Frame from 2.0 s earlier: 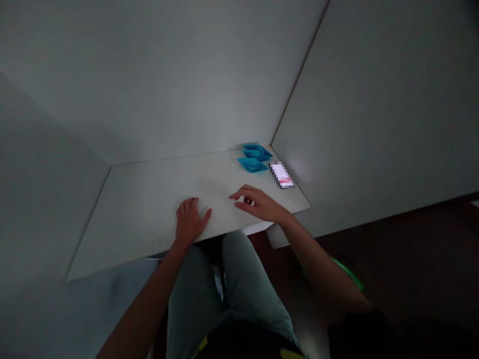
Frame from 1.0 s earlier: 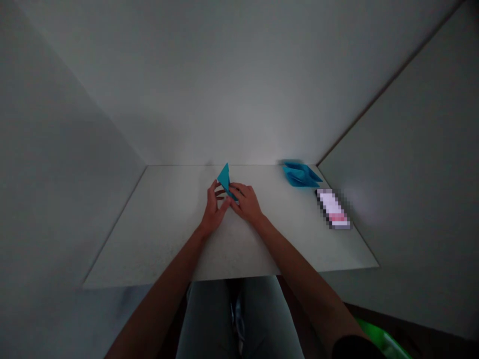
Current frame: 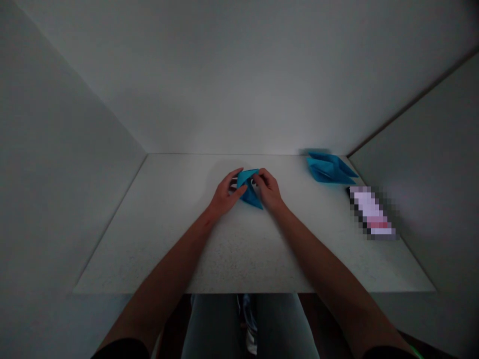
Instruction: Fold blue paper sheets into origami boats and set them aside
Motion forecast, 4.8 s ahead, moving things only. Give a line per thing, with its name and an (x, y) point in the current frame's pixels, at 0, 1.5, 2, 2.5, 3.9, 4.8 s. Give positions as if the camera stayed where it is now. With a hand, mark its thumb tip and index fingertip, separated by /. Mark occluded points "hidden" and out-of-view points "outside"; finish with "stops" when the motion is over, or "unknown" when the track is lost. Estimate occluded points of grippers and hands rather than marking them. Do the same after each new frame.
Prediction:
blue origami paper boat: (249, 187) (250, 182) (240, 183) (241, 184) (252, 189) (249, 174)
left hand: (247, 185)/(244, 170) (247, 194)/(250, 174) (231, 170)/(235, 166) (229, 170)/(231, 177) (246, 186)/(246, 180) (224, 168)/(225, 166)
right hand: (253, 175)/(252, 180) (257, 185)/(260, 194) (240, 188)/(243, 177) (243, 183)/(251, 177) (253, 175)/(256, 179) unknown

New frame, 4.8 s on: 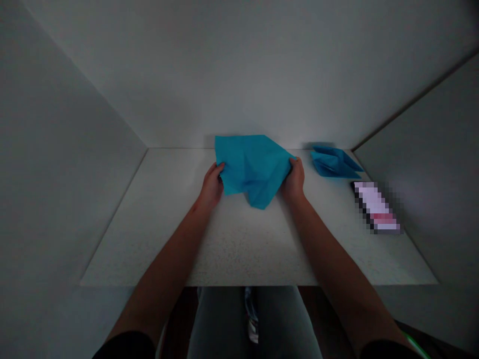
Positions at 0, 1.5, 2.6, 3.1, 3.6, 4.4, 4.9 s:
blue origami paper boat: (251, 168) (153, 215) stops
blue origami paper boat: (336, 168) (336, 168) (299, 152) (281, 145) (254, 195) stops
left hand: (226, 162)/(227, 161) (173, 233)/(155, 221) unknown

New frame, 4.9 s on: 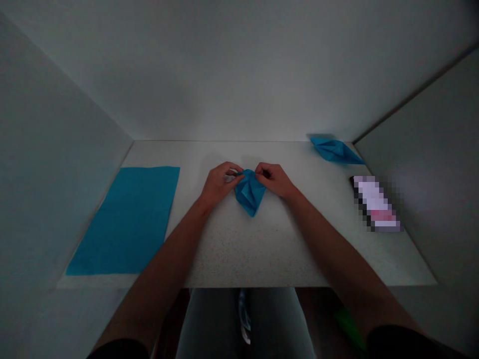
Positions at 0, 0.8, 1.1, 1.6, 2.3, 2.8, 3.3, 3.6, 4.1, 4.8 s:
blue origami paper boat: (250, 192) (251, 193) (246, 187) (246, 183) (243, 188) (238, 172) (242, 171) (245, 166) (241, 159) (243, 153)
left hand: (244, 176)/(241, 172) (246, 181)/(246, 175) (240, 174)/(238, 167) (238, 168)/(237, 167) (244, 173)/(245, 167) (232, 160)/(225, 156) (234, 161)/(232, 157) (231, 158)/(231, 155) (216, 153)/(216, 151) (218, 158)/(219, 158)
right hand: (255, 177)/(258, 179) (255, 176)/(258, 178) (253, 178)/(256, 178) (254, 178)/(252, 171) (250, 178)/(243, 156) (242, 182)/(254, 145) (236, 198)/(249, 148) (240, 188)/(255, 146) (253, 168)/(250, 150) (255, 162)/(263, 145)

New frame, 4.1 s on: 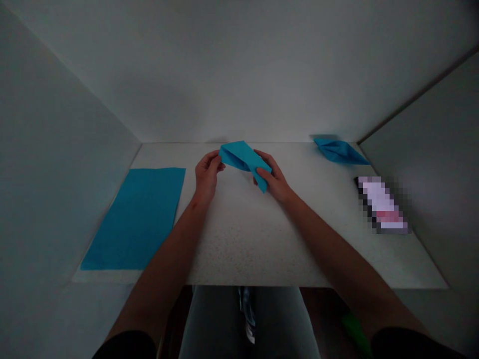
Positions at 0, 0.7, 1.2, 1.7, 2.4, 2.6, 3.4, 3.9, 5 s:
blue origami paper boat: (244, 160) (246, 154) (244, 164) (253, 172) (242, 179) (241, 182) (258, 174) (261, 179) (258, 188)
left hand: (220, 154)/(220, 153) (222, 159)/(223, 159) (222, 159)/(223, 161) (255, 183)/(240, 153) (234, 165)/(237, 164) (234, 168)/(240, 164) (254, 187)/(246, 187) (257, 194)/(255, 190) (254, 174)/(241, 185)
right hand: (256, 169)/(253, 151) (258, 163)/(266, 146) (251, 171)/(260, 152) (263, 158)/(263, 156) (254, 174)/(257, 164) (256, 172)/(255, 168) (251, 175)/(258, 169) (261, 169)/(267, 166) (253, 173)/(257, 171)

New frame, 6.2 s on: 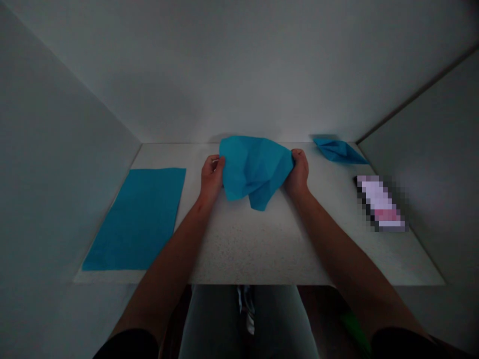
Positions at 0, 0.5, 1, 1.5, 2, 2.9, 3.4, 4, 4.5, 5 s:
blue origami paper boat: (254, 170) (250, 165) (247, 175) (150, 194) (132, 223) (153, 210) stops
blue origami paper boat: (338, 151) (338, 151) (338, 151) (338, 151) (338, 151) (338, 151) (340, 149) (254, 155) (252, 183) (258, 177)
left hand: (224, 155)/(222, 159) (217, 153)/(212, 157) (206, 156)/(202, 158) (112, 219)/(98, 215) (119, 238)/(91, 227) (308, 157)/(310, 144) (339, 149)/(327, 143) (232, 135)/(233, 142) (253, 163)/(246, 157) (255, 160)/(247, 160)
right hand: (296, 148)/(293, 159) (298, 146)/(294, 157) (296, 146)/(293, 155) (288, 147)/(280, 153) (287, 148)/(279, 153) (282, 145)/(273, 152) (282, 149)/(276, 153) (272, 154)/(273, 159) (255, 174)/(260, 161) (262, 165)/(267, 159)

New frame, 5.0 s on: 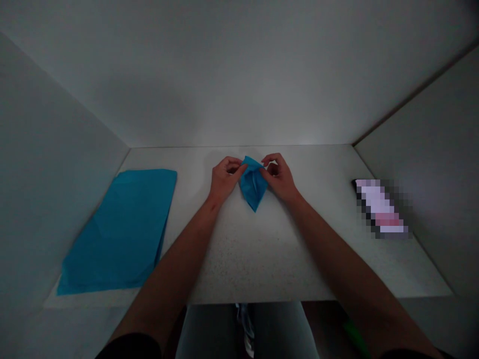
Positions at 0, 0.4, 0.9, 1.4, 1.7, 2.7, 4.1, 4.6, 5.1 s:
blue origami paper boat: (253, 182) (252, 181) (256, 191) (259, 183) (259, 176) (264, 163) (257, 178) (250, 183) (243, 177)
left hand: (249, 164)/(241, 164) (248, 161)/(240, 165) (256, 170)/(254, 171) (255, 174)/(258, 166) (253, 169)/(252, 162) (259, 171)/(251, 153) (243, 164)/(249, 161) (245, 162)/(243, 163) (218, 149)/(219, 157)
right hand: (257, 169)/(262, 163) (253, 170)/(257, 167) (248, 177)/(255, 172) (263, 164)/(266, 170) (270, 157)/(274, 166) (254, 174)/(254, 173) (260, 164)/(256, 162) (255, 173)/(251, 165) (255, 176)/(251, 168)

